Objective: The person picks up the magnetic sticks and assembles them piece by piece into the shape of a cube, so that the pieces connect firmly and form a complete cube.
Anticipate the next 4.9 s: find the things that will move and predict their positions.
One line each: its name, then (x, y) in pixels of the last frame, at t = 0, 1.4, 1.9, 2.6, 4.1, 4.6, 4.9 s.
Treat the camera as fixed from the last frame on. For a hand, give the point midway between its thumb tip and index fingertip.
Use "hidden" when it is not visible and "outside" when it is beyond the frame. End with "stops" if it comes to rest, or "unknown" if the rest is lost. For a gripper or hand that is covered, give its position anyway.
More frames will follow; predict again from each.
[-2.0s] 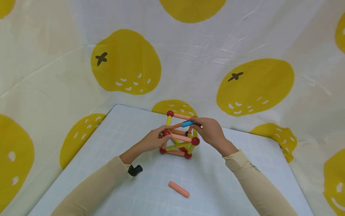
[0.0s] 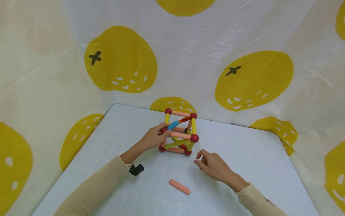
long peach magnetic stick: (180, 187) (183, 153) (190, 119) (187, 118) (185, 120) stops
right hand: (195, 163) (188, 155) (197, 120) (193, 116) (189, 121) stops

